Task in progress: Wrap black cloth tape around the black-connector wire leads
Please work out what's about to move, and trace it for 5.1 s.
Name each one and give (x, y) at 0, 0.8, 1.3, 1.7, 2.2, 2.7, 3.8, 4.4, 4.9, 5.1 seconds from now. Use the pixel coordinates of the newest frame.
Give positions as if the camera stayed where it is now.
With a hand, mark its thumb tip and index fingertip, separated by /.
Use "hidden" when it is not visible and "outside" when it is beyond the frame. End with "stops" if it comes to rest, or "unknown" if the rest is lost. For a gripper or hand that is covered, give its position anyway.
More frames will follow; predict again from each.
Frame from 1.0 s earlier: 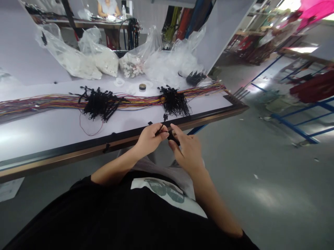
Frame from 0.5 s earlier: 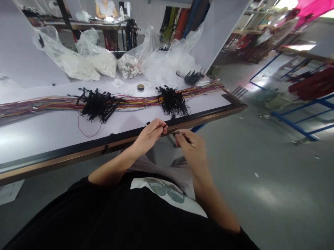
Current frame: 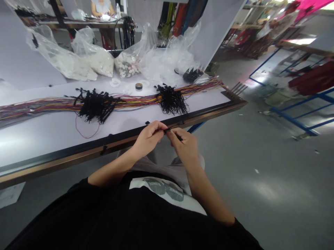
black cloth tape roll: (172, 133) (169, 124) (172, 147) (168, 126) (161, 124) (166, 137) (168, 131) (159, 130) (163, 125) (164, 123)
wire lead with black connector: (168, 130) (166, 139) (172, 134) (169, 133) (170, 132) (171, 134) (173, 134) (174, 133) stops
left hand: (163, 132)/(166, 131) (171, 136)/(166, 137) (173, 138)/(168, 137) (167, 133)/(167, 134) (171, 127)/(168, 129) (167, 136)/(165, 133) (167, 136)/(165, 134) (172, 137)/(165, 130) (166, 133)/(166, 136) (167, 132)/(161, 118)
right hand: (168, 130)/(165, 136) (171, 132)/(164, 126) (178, 128)/(174, 131) (172, 131)/(169, 133) (171, 130)/(171, 133) (173, 132)/(174, 136) (176, 131)/(177, 136) (173, 130)/(173, 134) (170, 131)/(170, 133) (171, 130)/(170, 134)

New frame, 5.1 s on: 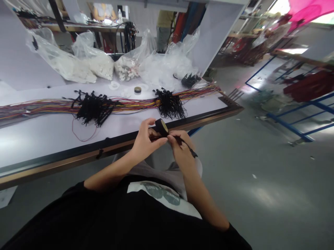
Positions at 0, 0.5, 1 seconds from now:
black cloth tape roll: (162, 128) (164, 151) (164, 143)
left hand: (165, 136)/(159, 123) (167, 160)/(165, 143) (163, 138)/(164, 140)

